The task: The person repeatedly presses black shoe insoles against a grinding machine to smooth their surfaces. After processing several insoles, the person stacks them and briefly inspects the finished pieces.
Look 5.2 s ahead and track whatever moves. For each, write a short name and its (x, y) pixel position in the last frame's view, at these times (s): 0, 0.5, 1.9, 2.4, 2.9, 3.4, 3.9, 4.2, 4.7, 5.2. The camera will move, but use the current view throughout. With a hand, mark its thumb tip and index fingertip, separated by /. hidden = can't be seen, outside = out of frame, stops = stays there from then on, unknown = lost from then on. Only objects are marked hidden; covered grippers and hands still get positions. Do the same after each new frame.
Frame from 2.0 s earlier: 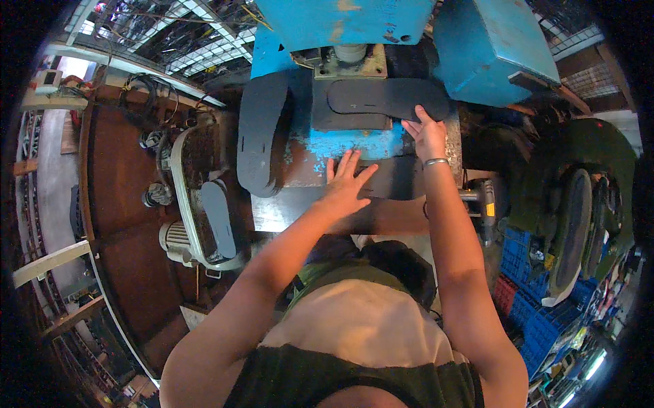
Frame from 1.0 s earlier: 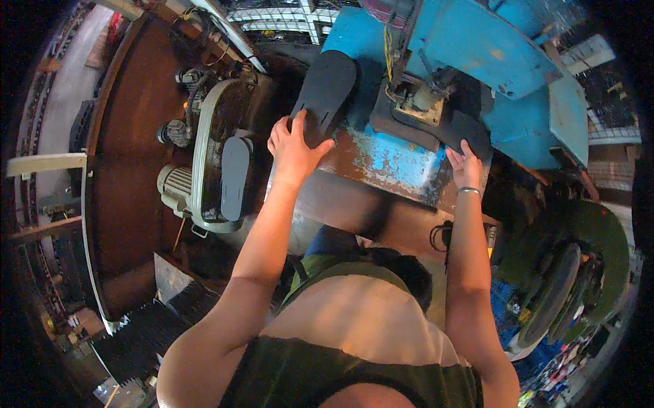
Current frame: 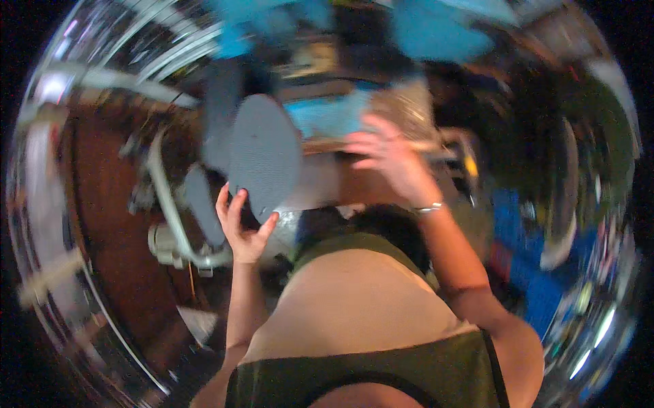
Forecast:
black insole: (363, 61) (363, 61) (363, 61) (380, 113) (358, 129) (332, 149) (220, 102) (220, 108) stops
black insole: (264, 156) (509, 242) (524, 222) (394, 51) (348, 63) (351, 63) (361, 59) (366, 59) (368, 58) (358, 57)
black insole: (202, 204) (202, 204) (202, 204) (202, 204) (202, 204) (202, 204) (202, 204) (193, 192) (179, 206) (384, 164)
left hand: (274, 213)/(239, 190) (325, 169)/(331, 131) (362, 127)/(369, 96) (377, 143)/(397, 112) unknown
right hand: (388, 136)/(369, 115) (510, 253)/(517, 256) (524, 237)/(529, 238) (426, 69)/(437, 60) (379, 66)/(385, 60) (379, 66)/(386, 59) (383, 65)/(389, 58) (386, 63)/(393, 59) (389, 62)/(391, 64) (406, 178)/(411, 152)

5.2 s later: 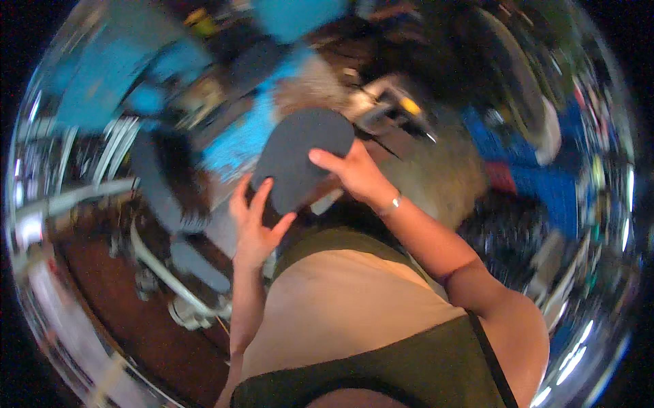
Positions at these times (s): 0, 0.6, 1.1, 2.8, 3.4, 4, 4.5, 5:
black insole: (245, 73) (245, 73) (245, 73) (276, 143) (139, 189) (153, 183) stops
black insole: (301, 156) (453, 154) (463, 160) (239, 84) (250, 76) (257, 70) (251, 73) (251, 73)
black insole: (199, 265) (199, 265) (199, 265) (199, 265) (199, 265) (194, 257) (156, 284) (448, 130)
left hand: (288, 218)/(264, 183) (291, 193)/(286, 151) (286, 203)/(281, 164) (273, 180)/(272, 147) (186, 213)/(153, 214) (221, 261)/(194, 267) (193, 278)/(174, 290) (293, 203)/(276, 159)
right hand: (321, 159)/(319, 131) (464, 160)/(464, 165) (475, 167)/(474, 170) (272, 68)/(278, 63) (273, 68)/(280, 64) (281, 60)/(283, 60) (293, 79)/(298, 76) (459, 142)/(462, 136)

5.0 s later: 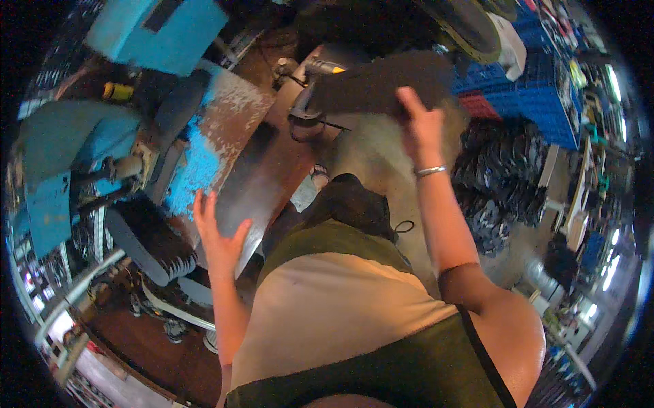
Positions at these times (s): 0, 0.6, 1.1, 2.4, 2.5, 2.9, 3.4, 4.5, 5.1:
black insole: (176, 117) (176, 117) (176, 117) (228, 171) (225, 176) (226, 180) (149, 238) (132, 248) (132, 248)
black insole: (380, 86) (419, 102) (409, 102) (167, 127) (169, 125) (168, 124) (173, 110) (171, 117) (171, 117)
black insole: (196, 292) (196, 292) (196, 292) (196, 292) (196, 292) (196, 292) (196, 292) (201, 308) (374, 89)
left hand: (248, 222)/(212, 191) (245, 222)/(220, 190) (243, 226)/(219, 196) (241, 206)/(223, 175) (240, 208)/(221, 179) (240, 213)/(222, 186) (194, 274)/(164, 278) (219, 302)/(213, 316) (230, 237)/(194, 218)
right hand: (396, 94)/(400, 86) (427, 103)/(432, 106) (419, 101)/(421, 104) (183, 100)/(190, 86) (185, 99)/(192, 86) (185, 97)/(189, 86) (187, 97)/(191, 85) (195, 86)/(205, 78) (412, 92)/(416, 83)

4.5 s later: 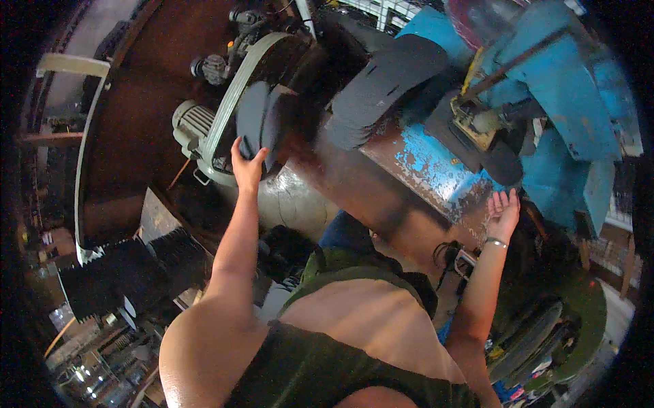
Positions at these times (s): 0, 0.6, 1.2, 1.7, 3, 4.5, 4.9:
black insole: (493, 156) (493, 156) (493, 156) (493, 156) (440, 203) (393, 74) (393, 74)
black insole: (252, 119) (485, 327) (452, 333) (450, 328) (492, 153) (496, 160) (496, 159)
black insole: (274, 124) (274, 124) (274, 124) (274, 124) (274, 124) (274, 121) (254, 119)
left hand: (268, 152)/(243, 138) (401, 229)/(434, 202) (399, 232)/(432, 210) (391, 225)/(422, 203) (404, 211)/(437, 199) (276, 153)/(257, 126) (261, 147)/(242, 134)
right hand: (513, 188)/(510, 187) (480, 348)/(481, 345) (450, 348)/(448, 349) (450, 343)/(448, 344) (515, 174)/(516, 174) (512, 176)/(508, 173) (517, 186)/(509, 184)

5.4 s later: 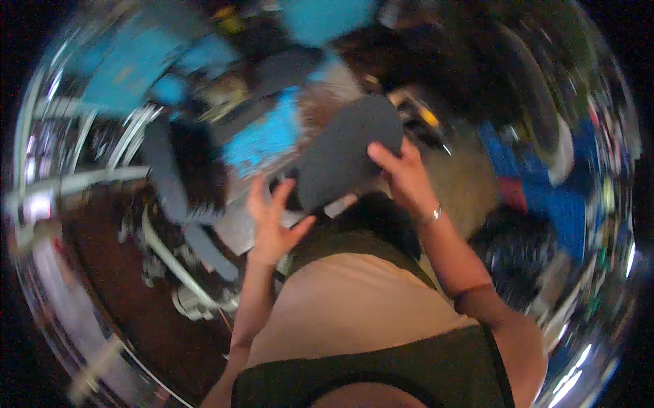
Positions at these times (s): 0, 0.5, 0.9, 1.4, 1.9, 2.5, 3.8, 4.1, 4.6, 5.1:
black insole: (276, 73) (276, 73) (276, 73) (276, 73) (269, 83) (305, 140) (165, 171) stops
black insole: (347, 153) (475, 171) (484, 176) (465, 167) (488, 106) (265, 73) (282, 67) (289, 59) (294, 56) (272, 72)
black insole: (211, 253) (211, 253) (211, 253) (211, 253) (211, 253) (211, 253) (211, 253) (207, 245) (228, 231) (265, 205)
left hand: (303, 217)/(286, 184) (293, 195)/(284, 154) (285, 206)/(275, 171) (286, 195)/(277, 160) (292, 104)/(285, 73) (307, 173)/(306, 136) (185, 220)/(160, 227) (229, 256)/(203, 263) (258, 241)/(225, 243) (274, 250)/(238, 233)
right hand: (376, 148)/(377, 131) (486, 180)/(490, 182) (495, 183)/(498, 185) (478, 170)/(481, 172) (507, 139)/(511, 136) (290, 57)/(296, 47) (298, 57)/(309, 48) (306, 49)/(312, 50) (311, 45)/(314, 50) (304, 179)/(290, 153)

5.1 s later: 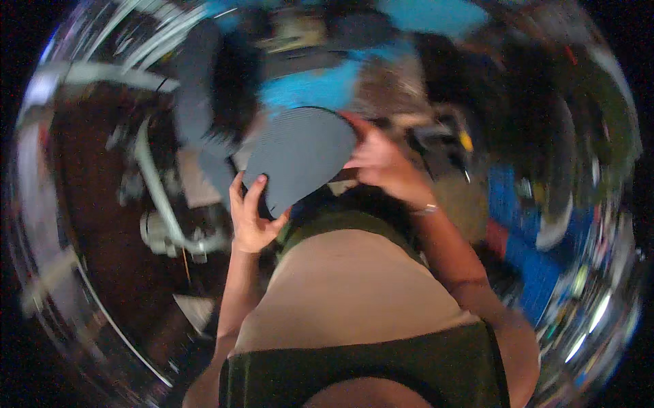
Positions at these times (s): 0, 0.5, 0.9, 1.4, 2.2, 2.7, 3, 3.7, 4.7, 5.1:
black insole: (347, 36) (347, 36) (347, 36) (347, 36) (312, 39) (344, 117) (337, 116) (265, 117) (191, 80) (191, 80)
black insole: (298, 158) (508, 219) (482, 204) (475, 198) (446, 52) (337, 36) (337, 38) (353, 39) stops
black insole: (218, 173) (218, 173) (218, 173) (218, 173) (218, 173) (218, 173) (218, 173) (218, 173) (192, 198) (350, 126)
left hand: (281, 208)/(255, 177) (320, 164)/(318, 112) (326, 164)/(332, 118) (325, 163)/(332, 121) (364, 59)/(375, 39) (346, 144)/(355, 110) (321, 139)/(331, 99) (260, 181)/(232, 150) (217, 200)/(194, 205) (315, 194)/(318, 157)
right hand: (363, 149)/(349, 117) (513, 230)/(518, 232) (490, 219)/(493, 221) (485, 211)/(488, 214) (493, 93)/(497, 87) (375, 35)/(381, 33) (376, 38)/(379, 36) (378, 41)/(384, 39) (386, 42)/(385, 47) (394, 146)/(388, 127)

